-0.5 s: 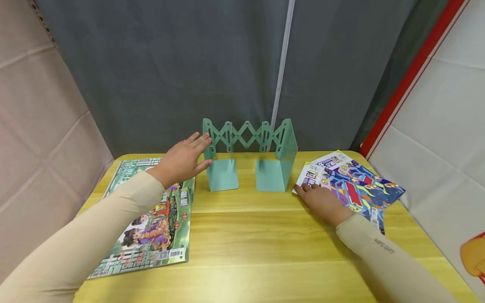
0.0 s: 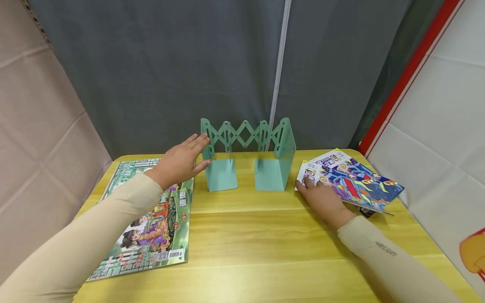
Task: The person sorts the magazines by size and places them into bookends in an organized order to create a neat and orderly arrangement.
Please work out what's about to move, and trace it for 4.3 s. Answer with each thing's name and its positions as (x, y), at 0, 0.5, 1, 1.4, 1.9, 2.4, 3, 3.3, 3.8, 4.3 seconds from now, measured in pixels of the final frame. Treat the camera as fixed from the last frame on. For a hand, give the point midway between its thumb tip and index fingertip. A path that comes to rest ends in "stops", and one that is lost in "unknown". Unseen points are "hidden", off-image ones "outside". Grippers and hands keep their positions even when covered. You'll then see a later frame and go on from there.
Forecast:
purple-blue illustrated magazine with yellow back: (345, 189) (349, 185) (352, 181) (356, 179) (358, 180) (357, 176) (357, 173) (356, 172) (350, 166) (334, 157)
right hand: (304, 189) (308, 186) (312, 183) (316, 177) (318, 173) (322, 170) (327, 168) (327, 166) (328, 159) (329, 155)

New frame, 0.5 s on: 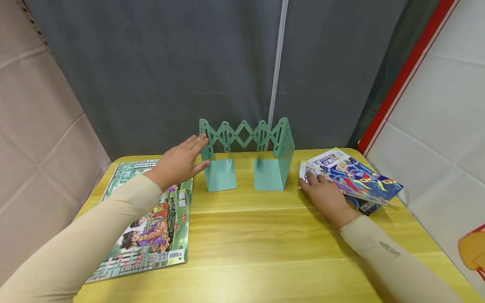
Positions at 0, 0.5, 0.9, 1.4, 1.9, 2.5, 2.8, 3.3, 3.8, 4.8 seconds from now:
purple-blue illustrated magazine with yellow back: (348, 183) (350, 180) (354, 178) (356, 178) (355, 175) (355, 172) (354, 170) (347, 165) (332, 156) (317, 156)
right hand: (307, 186) (311, 183) (315, 176) (317, 172) (320, 169) (325, 167) (325, 165) (326, 158) (327, 154) (322, 160)

